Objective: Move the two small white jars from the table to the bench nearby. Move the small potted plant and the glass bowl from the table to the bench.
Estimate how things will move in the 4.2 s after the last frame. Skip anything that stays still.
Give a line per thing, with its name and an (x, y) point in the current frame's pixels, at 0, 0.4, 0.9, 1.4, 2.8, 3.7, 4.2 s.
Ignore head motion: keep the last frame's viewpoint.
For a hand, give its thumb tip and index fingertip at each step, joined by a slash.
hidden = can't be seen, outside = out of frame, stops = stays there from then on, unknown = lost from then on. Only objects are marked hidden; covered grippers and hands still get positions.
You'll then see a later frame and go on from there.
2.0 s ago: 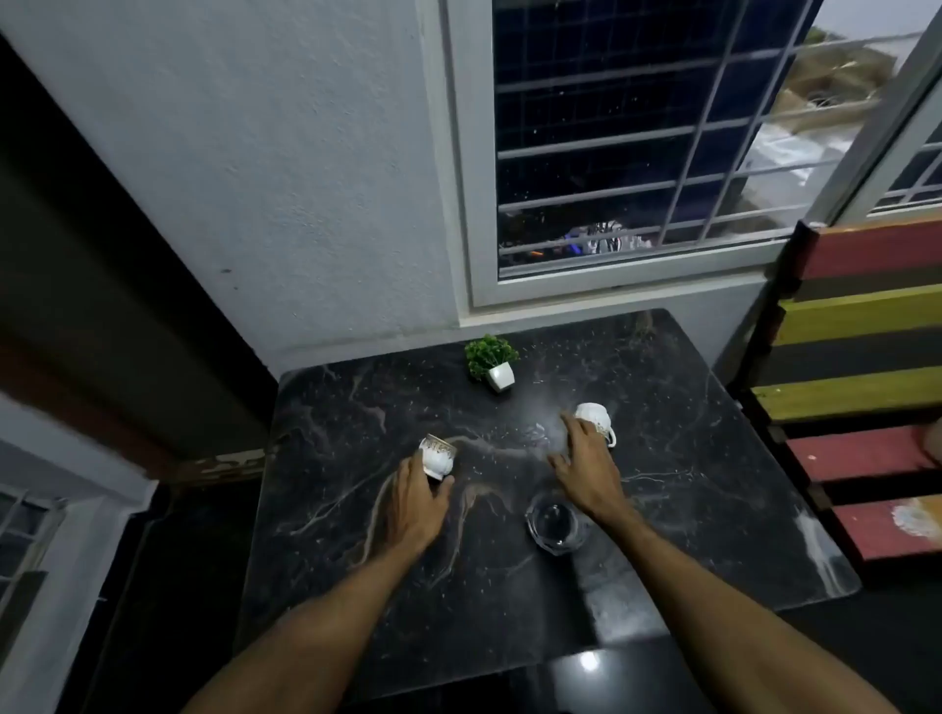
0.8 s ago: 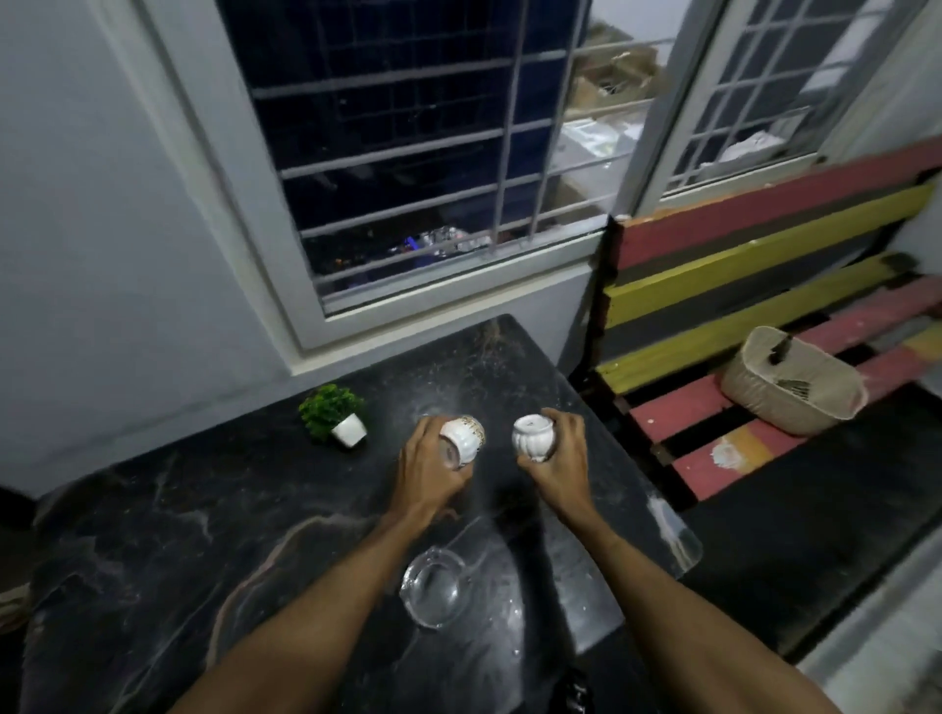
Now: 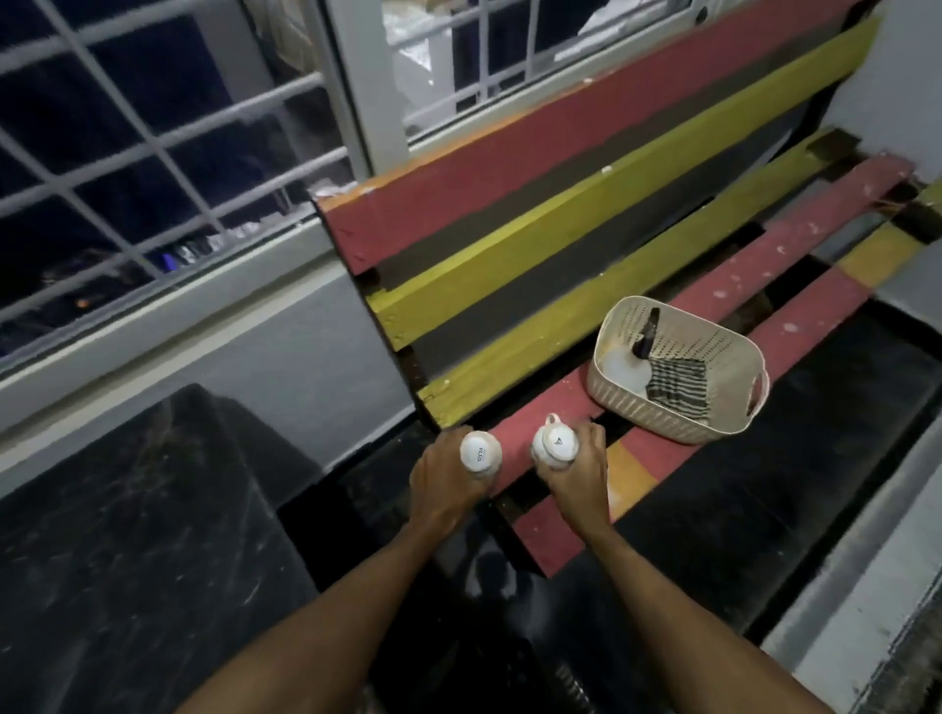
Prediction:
small white cup with gold trim: (480, 453) (504, 441) stops
small white ribbed cup: (556, 443) (556, 419) stops
small green plant in white pot: outside outside outside outside outside (139, 629) (540, 515)
clear glass bowl: hidden hidden hidden hidden outside (277, 677) (630, 507)
left hand: (505, 465)/(481, 435) (518, 451)/(502, 431) (518, 452)/(498, 425) (427, 506)/(403, 466) outside (166, 697)/(135, 650) (558, 537)/(547, 534)
right hand: (534, 454)/(557, 430) (545, 432)/(557, 408) (550, 441)/(552, 410) (499, 461)/(510, 433) outside (323, 672)/(323, 652) (660, 517)/(654, 502)

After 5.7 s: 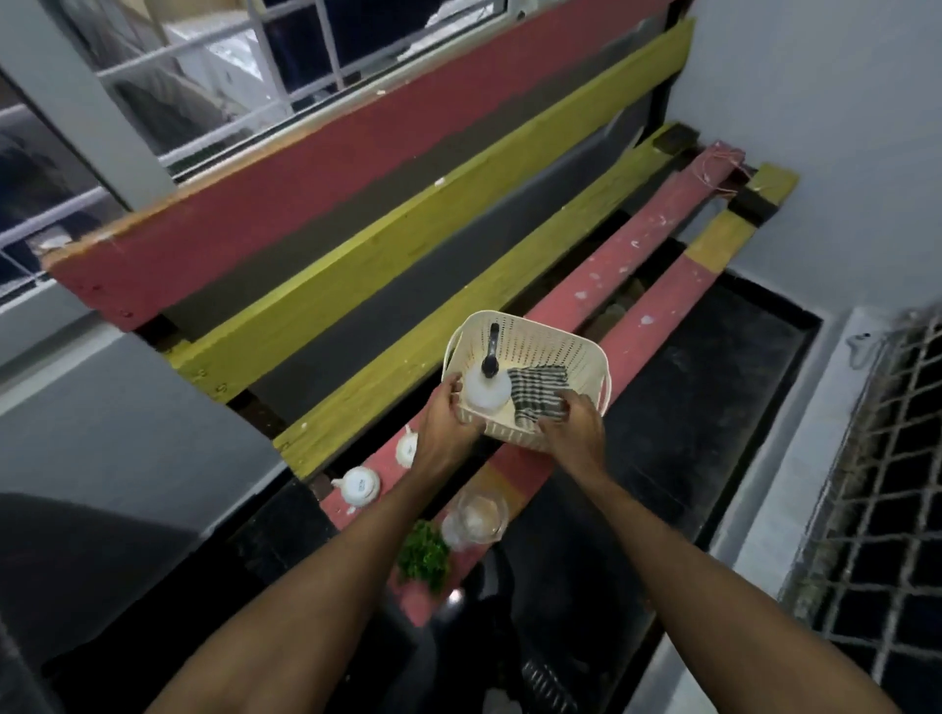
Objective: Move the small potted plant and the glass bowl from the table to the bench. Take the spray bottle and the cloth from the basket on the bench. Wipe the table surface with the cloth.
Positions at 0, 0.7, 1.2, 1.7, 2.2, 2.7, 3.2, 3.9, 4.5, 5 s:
white spray bottle with black nozzle: (487, 377) (495, 370) (438, 371) outside outside outside outside hidden hidden outside
black-and-white striped cloth: (539, 393) (540, 393) (532, 378) outside outside outside outside outside outside outside
left hand: (491, 419)/(472, 380) (510, 367)/(498, 359) (453, 347)/(440, 361) outside outside outside outside unknown
right hand: (545, 422)/(556, 393) (519, 409)/(518, 394) (543, 368)/(540, 369) (39, 713)/(39, 707) outside outside outside outside outside outside

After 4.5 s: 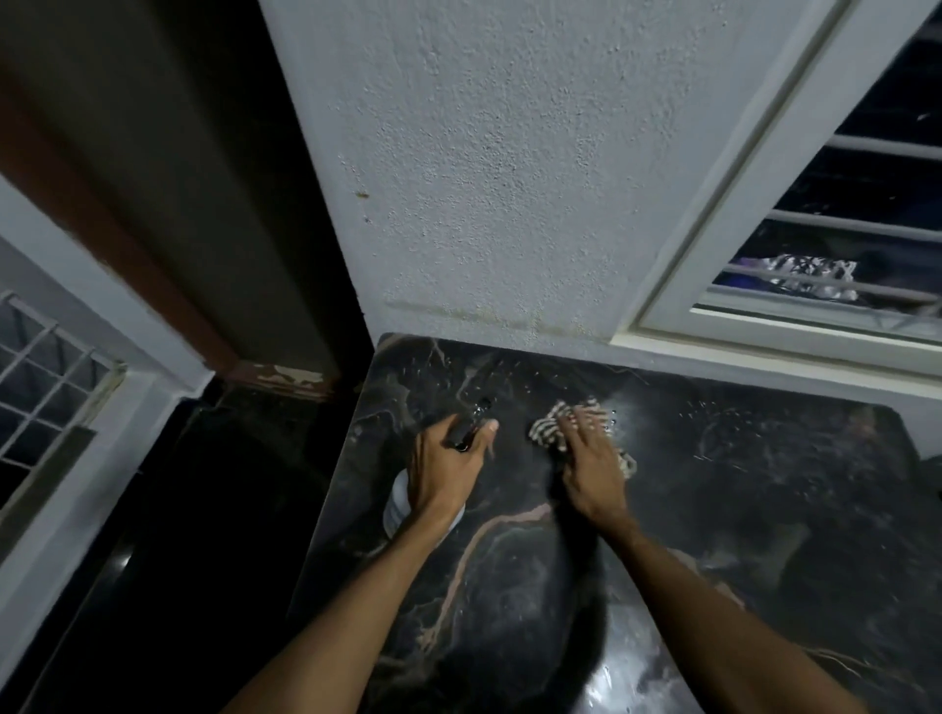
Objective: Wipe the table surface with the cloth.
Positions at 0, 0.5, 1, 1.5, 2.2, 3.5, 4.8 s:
white spray bottle with black nozzle: (434, 483) (648, 523) (793, 531) (811, 496) (670, 530) (331, 489) outside
black-and-white striped cloth: (580, 436) (773, 512) (899, 515) (831, 438) (746, 436) (411, 368) (450, 605)
left hand: (492, 421)/(478, 447) (735, 497)/(693, 507) (851, 492)/(833, 515) (835, 444)/(841, 454) (706, 452)/(694, 483) (367, 410)/(360, 432) outside
right hand: (566, 461)/(564, 416) (749, 540)/(747, 494) (886, 550)/(880, 496) (820, 465)/(802, 422) (739, 468)/(715, 425) (392, 403)/(379, 374) (473, 643)/(418, 617)

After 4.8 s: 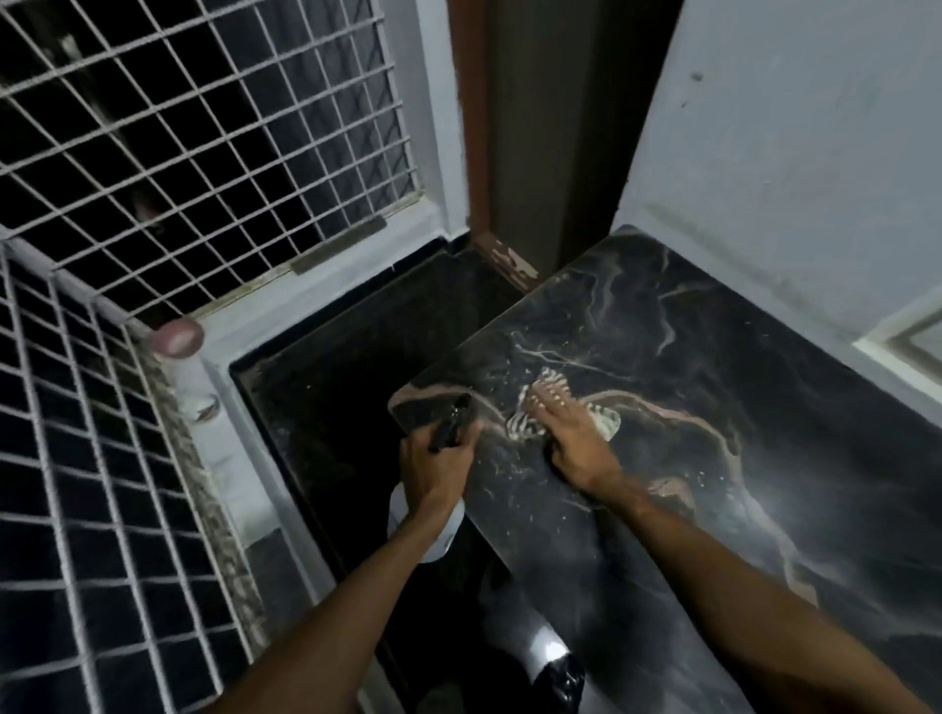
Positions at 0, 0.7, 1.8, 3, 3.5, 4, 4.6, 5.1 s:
white spray bottle with black nozzle: (433, 493) (343, 489) (501, 556) (450, 312) (516, 423) (603, 676) (488, 600) (512, 485)
black-and-white striped cloth: (558, 411) (469, 399) (707, 551) (538, 336) (715, 550) outside (706, 689) (703, 557)
left hand: (478, 416)/(471, 435) (390, 420)/(379, 449) (591, 497)/(564, 511) (515, 278)/(498, 293) (605, 402)/(582, 411) (719, 675)/(676, 691) (589, 588)/(541, 601) (609, 473)/(569, 480)
right hand: (559, 442)/(531, 404) (455, 434)/(439, 392) (671, 586)/(666, 516) (516, 370)/(511, 324) (656, 558)/(687, 507) outside outside/(683, 639) (646, 552)/(677, 508)

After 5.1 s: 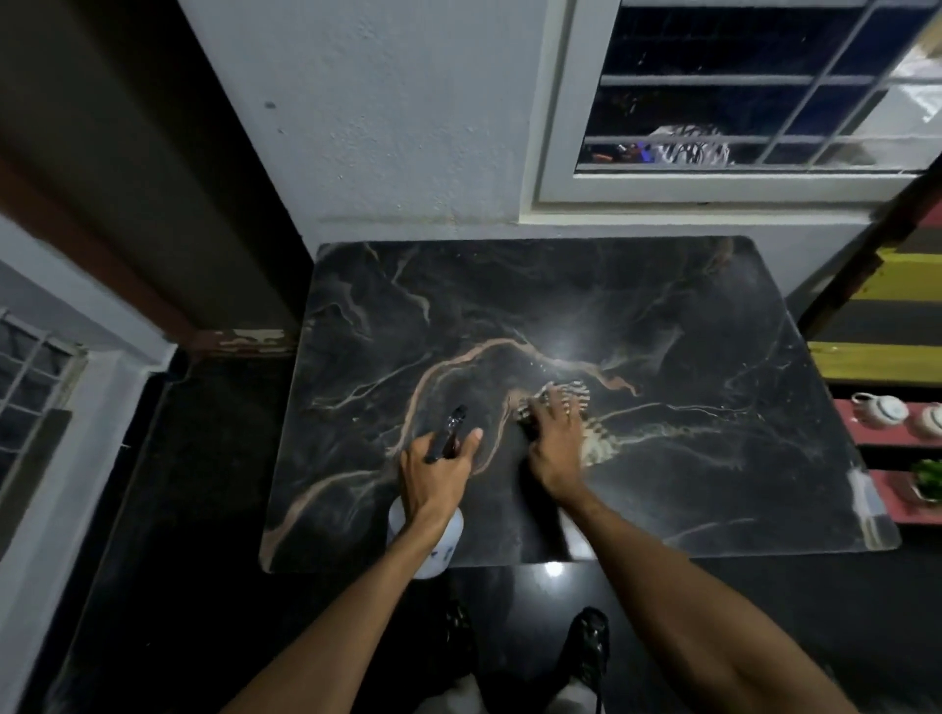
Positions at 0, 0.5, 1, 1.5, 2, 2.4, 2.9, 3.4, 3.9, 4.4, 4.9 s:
white spray bottle with black nozzle: (430, 509) (491, 433) (681, 418) (725, 388) (660, 327) (570, 276) (472, 302) (407, 317) (287, 320) (276, 334) (354, 396)
black-and-white striped cloth: (567, 418) (557, 368) (759, 412) (824, 405) (716, 313) (647, 257) (518, 269) (505, 262) (358, 255) (350, 282) (517, 316)
left hand: (478, 431)/(461, 464) (531, 362)/(515, 364) (733, 374)/(715, 393) (777, 346)/(755, 365) (700, 282)/(681, 302) (602, 234)/(590, 249) (499, 245)/(497, 265) (428, 253)/(428, 277) (306, 251)/(306, 270) (295, 263)/(294, 277) (377, 317)/(372, 340)
right hand: (540, 450)/(530, 406) (551, 401)/(524, 367) (740, 442)/(730, 395) (800, 433)/(795, 379) (695, 339)/(678, 303) (636, 281)/(621, 253) (516, 302)/(487, 276) (485, 288)/(480, 253) (352, 280)/(334, 260) (344, 319)/(318, 299) (509, 351)/(490, 316)

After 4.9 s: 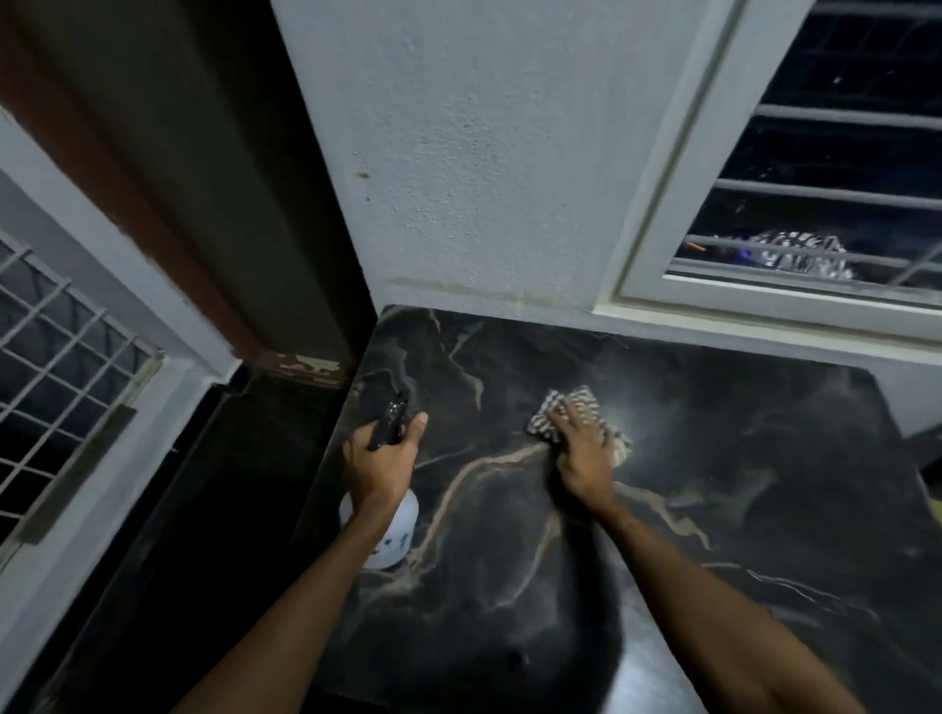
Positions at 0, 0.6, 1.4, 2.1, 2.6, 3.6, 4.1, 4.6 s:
white spray bottle with black nozzle: (381, 501) (335, 593) (234, 685) outside (327, 675) (470, 668) outside outside
black-and-white striped cloth: (578, 424) (486, 476) (362, 616) (639, 624) (439, 536) (602, 621) outside outside
left hand: (424, 414)/(414, 439) (380, 491)/(371, 525) (293, 570)/(288, 598) (468, 616)/(445, 674) (384, 561)/(376, 597) (533, 572)/(510, 624) (797, 709)/outside (874, 701)/outside
right hand: (563, 462)/(547, 416) (461, 520)/(443, 469) (336, 708)/(302, 638) (594, 650)/(596, 577) (431, 589)/(393, 537) (571, 686)/(556, 603) outside outside/(915, 711)

